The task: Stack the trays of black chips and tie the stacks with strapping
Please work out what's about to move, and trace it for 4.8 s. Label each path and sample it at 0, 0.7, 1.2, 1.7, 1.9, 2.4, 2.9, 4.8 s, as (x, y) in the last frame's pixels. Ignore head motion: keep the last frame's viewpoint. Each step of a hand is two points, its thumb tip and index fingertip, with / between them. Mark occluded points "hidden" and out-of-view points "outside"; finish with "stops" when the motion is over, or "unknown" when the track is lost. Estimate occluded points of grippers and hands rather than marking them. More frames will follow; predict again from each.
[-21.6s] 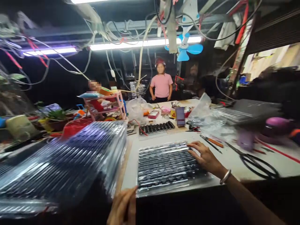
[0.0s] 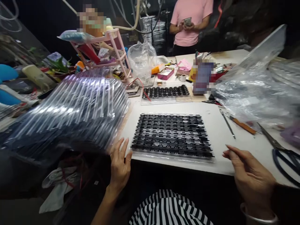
stack of clear trays of black chips: (171, 135) (160, 136) (163, 138) (162, 138) (162, 137) (165, 150) (161, 148) (155, 130)
left hand: (130, 153)/(129, 141) (132, 141)/(128, 132) (131, 137)/(128, 129) (133, 137)/(129, 129) (131, 138)/(130, 132) (129, 151)/(128, 145) (130, 151)/(129, 143) unknown

